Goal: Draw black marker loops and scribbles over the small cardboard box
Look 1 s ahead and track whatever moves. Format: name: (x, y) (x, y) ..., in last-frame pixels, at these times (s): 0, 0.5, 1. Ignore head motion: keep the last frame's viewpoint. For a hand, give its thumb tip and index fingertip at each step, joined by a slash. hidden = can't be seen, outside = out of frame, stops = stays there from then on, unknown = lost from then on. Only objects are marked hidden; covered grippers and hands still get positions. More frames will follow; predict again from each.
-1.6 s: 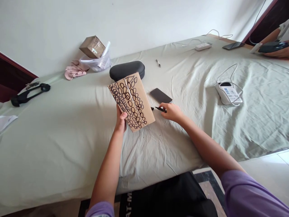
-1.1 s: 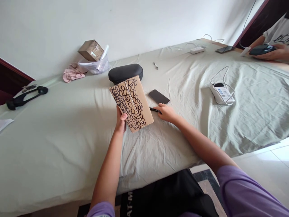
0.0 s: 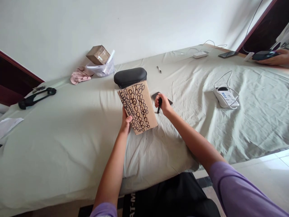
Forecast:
black marker: (159, 105) (157, 109) (158, 118)
right hand: (158, 88)/(159, 100) (151, 94)/(153, 104) (160, 104)/(167, 96)

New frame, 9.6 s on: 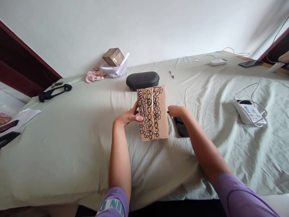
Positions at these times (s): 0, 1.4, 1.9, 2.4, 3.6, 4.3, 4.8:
black marker: (169, 112) (192, 99) (192, 111) (187, 108) (190, 109) (189, 111) (171, 120)
left hand: (144, 119)/(144, 97) (153, 118)/(141, 90) (152, 116)/(140, 96) (153, 116)/(141, 95) (149, 117)/(136, 97) (149, 109)/(139, 97) (148, 110)/(139, 97)
right hand: (170, 115)/(165, 112) (184, 85)/(173, 77) (171, 95)/(170, 103) (166, 94)/(164, 95) (180, 110)/(179, 102) (176, 115)/(176, 107) (168, 125)/(166, 119)

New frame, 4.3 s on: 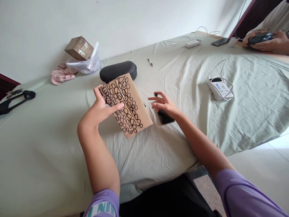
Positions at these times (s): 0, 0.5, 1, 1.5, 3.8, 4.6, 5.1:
small cardboard box with black loops: (126, 105) (126, 105) (126, 104) (126, 104) (130, 104) (124, 94) (127, 100)
black marker: (157, 96) (148, 110) (149, 111) hidden hidden (146, 113) (146, 113)
left hand: (123, 102)/(109, 91) (122, 103)/(109, 92) (122, 103)/(109, 92) (122, 103)/(108, 92) (124, 105)/(105, 82) (118, 107)/(85, 73) (116, 110)/(92, 76)
right hand: (152, 104)/(154, 95) (151, 115)/(149, 109) (149, 113)/(149, 112) (146, 109)/(148, 108) (142, 100)/(142, 102) (134, 98)/(130, 86) (135, 94)/(130, 86)

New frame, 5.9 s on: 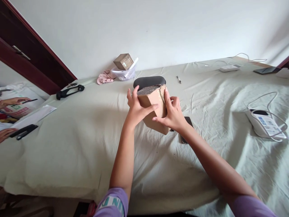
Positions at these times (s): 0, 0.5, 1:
small cardboard box with black loops: (155, 108) (157, 122) (158, 112)
left hand: (156, 107)/(138, 86) (137, 105)/(140, 88) (153, 119)/(145, 91)
right hand: (151, 119)/(163, 89) (170, 111)/(159, 107) (185, 92)/(168, 92)

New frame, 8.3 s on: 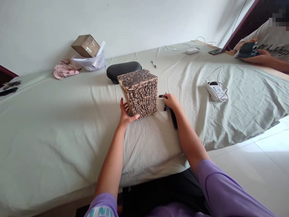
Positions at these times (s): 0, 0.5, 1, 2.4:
small cardboard box with black loops: (139, 93) (122, 86) (123, 87) (145, 94)
black marker: (165, 105) (166, 97) (169, 87) (167, 88)
left hand: (140, 116)/(122, 97) (121, 107)/(124, 98) (122, 107)/(125, 99) unknown
right hand: (165, 99)/(161, 98) (164, 99)/(165, 91) (170, 90)/(167, 87) (161, 94)/(147, 100)

